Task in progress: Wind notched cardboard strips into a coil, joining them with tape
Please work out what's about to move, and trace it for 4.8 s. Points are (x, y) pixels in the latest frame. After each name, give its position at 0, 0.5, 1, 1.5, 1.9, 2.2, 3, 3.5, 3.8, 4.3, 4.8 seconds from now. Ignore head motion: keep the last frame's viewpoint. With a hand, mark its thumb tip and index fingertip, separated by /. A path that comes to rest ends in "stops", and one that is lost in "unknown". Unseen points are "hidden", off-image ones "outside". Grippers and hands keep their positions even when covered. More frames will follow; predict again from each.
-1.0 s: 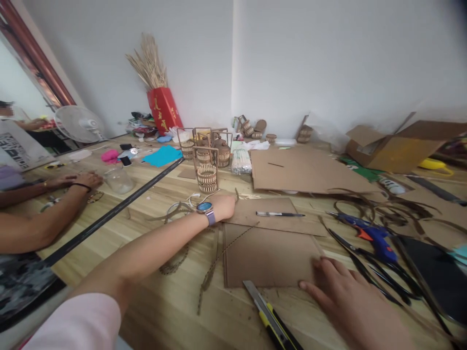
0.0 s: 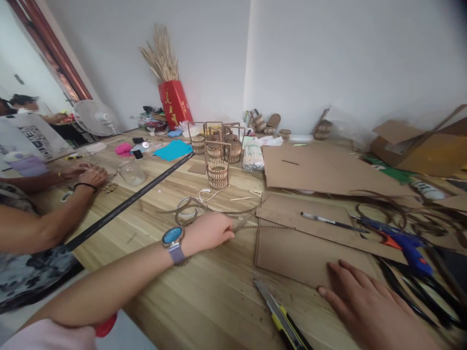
notched cardboard strip: (241, 222) (236, 213) (284, 252) (285, 278) (296, 271) (223, 270) (228, 275) outside outside outside outside
left hand: (231, 233)/(226, 232) (222, 214)/(221, 219) (252, 240)/(246, 247) (245, 282)/(235, 281) (250, 264)/(252, 257) (323, 297)/(326, 313) (322, 300)/(332, 325) outside (320, 307)/(332, 340) (307, 305)/(308, 315) (321, 336)/(313, 347)
right hand: (322, 287)/(324, 269) (322, 285)/(325, 266) (324, 276)/(313, 257) (357, 266)/(344, 260) (365, 268)/(347, 259) (326, 293)/(314, 280) (331, 307)/(319, 295) (329, 329)/(329, 347) (316, 308)/(314, 315) (309, 314)/(300, 311) (311, 329)/(306, 336)

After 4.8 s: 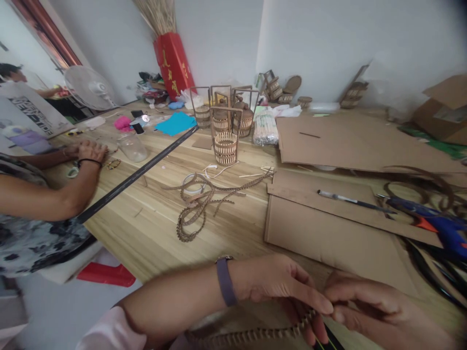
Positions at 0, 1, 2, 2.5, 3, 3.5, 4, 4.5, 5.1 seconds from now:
notched cardboard strip: (274, 332) (278, 338) (280, 327) (280, 325) (281, 323) (278, 318) (279, 320) (276, 311) (289, 314)
left hand: (340, 318)/(325, 323) (345, 312)/(322, 320) (342, 301)/(323, 311) (341, 304)/(321, 309) (343, 301)/(317, 305) (339, 295)/(319, 302) (341, 298)/(316, 301) (339, 295)/(318, 298) (338, 280)/(316, 282)
right hand: (325, 306)/(318, 311) (322, 311)/(305, 311) (320, 290)/(317, 303) (317, 293)/(319, 307) (313, 292)/(324, 309) (326, 287)/(314, 296) (315, 288)/(322, 304) (320, 286)/(332, 304) (324, 272)/(321, 285)

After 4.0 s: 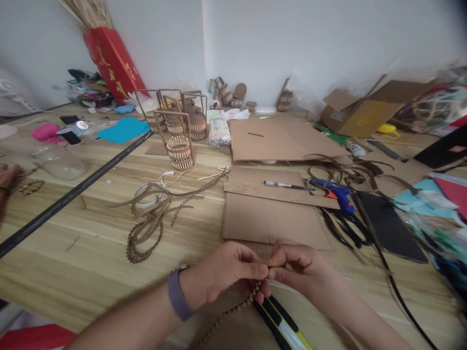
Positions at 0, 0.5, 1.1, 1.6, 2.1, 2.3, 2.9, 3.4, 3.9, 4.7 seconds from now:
notched cardboard strip: (235, 308) (233, 300) (243, 299) (245, 297) (242, 290) (238, 295) (239, 291) (235, 295) (221, 310) (224, 307)
left hand: (276, 269)/(265, 278) (276, 267)/(266, 274) (273, 255)/(263, 262) (273, 256)/(261, 266) (271, 255)/(259, 264) (267, 257)/(260, 265) (268, 252)/(265, 265) (274, 259)/(269, 267) (277, 272)/(267, 269) (275, 274)/(266, 269)
right hand: (262, 267)/(270, 279) (268, 263)/(277, 276) (269, 251)/(268, 262) (269, 260)/(270, 277) (269, 265)/(262, 277) (263, 258)/(261, 270) (267, 258)/(265, 267) (271, 261)/(275, 277) (272, 265)/(272, 281) (271, 266)/(265, 273)

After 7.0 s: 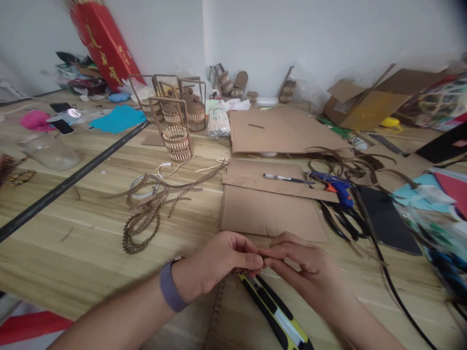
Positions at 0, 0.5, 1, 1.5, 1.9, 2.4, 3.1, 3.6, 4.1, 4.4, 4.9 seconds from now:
notched cardboard strip: (219, 299) (218, 300) (217, 300) (219, 302) (218, 301) (216, 304) (224, 301) (230, 300) (214, 306) (216, 302) (219, 301)
left hand: (276, 263)/(261, 265) (274, 267)/(259, 264) (270, 255)/(261, 256) (273, 255)/(265, 257) (271, 260)/(261, 261) (267, 258)/(261, 257) (275, 259)/(267, 263) (275, 258)/(268, 255) (267, 267)/(264, 263) (273, 267)/(262, 263) (275, 265)/(265, 263)
right hand: (264, 255)/(255, 259) (259, 260)/(264, 272) (266, 253)/(254, 251) (270, 250)/(254, 248) (266, 253)/(260, 261) (264, 253)/(259, 262) (272, 253)/(266, 259) (269, 262)/(260, 260) (268, 258)/(255, 262) (269, 257)/(256, 263) (272, 258)/(264, 265)

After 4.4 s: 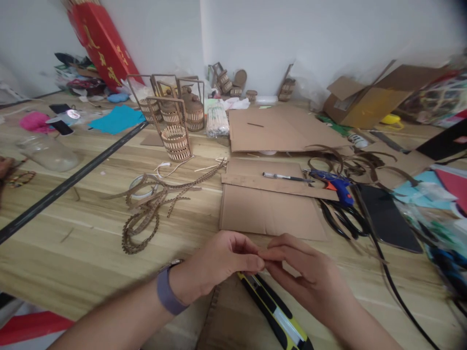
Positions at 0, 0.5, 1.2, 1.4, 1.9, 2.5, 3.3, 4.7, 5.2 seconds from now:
notched cardboard strip: (215, 301) (218, 300) (217, 299) (217, 300) (215, 302) (218, 299) (214, 310) (261, 252) (221, 297)
left hand: (272, 266)/(262, 262) (274, 264)/(264, 262) (274, 265)/(264, 263) (275, 268)/(262, 263) (275, 271)/(265, 268) (273, 261)/(265, 260) (265, 255)/(267, 258) (263, 248)/(270, 254) (265, 255)/(259, 255)
right hand: (268, 256)/(255, 262) (270, 257)/(262, 264) (269, 258)/(259, 265) (267, 258)/(258, 266) (265, 262)/(266, 277) (269, 255)/(262, 264) (270, 252)/(269, 267) (270, 248)/(268, 261) (267, 251)/(252, 243)

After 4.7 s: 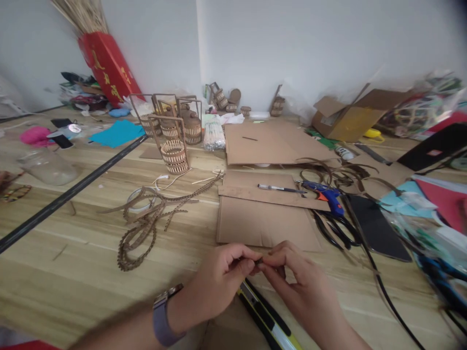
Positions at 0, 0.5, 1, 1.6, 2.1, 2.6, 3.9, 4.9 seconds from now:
notched cardboard strip: (257, 264) (219, 313) (217, 313) (216, 308) (215, 306) (222, 302) (217, 306) (218, 303)
left hand: (259, 261)/(266, 267) (261, 268)/(255, 268) (259, 270)/(251, 260) (269, 284)/(260, 289) (264, 275)/(260, 278) (265, 269)/(259, 277) (271, 284)/(256, 286) (263, 267)/(256, 273)
right hand: (266, 260)/(265, 274) (263, 264)/(248, 255) (259, 267)/(252, 274) (256, 278)/(263, 290) (255, 271)/(250, 271) (262, 267)/(247, 264) (254, 277)/(269, 291) (261, 268)/(249, 267)

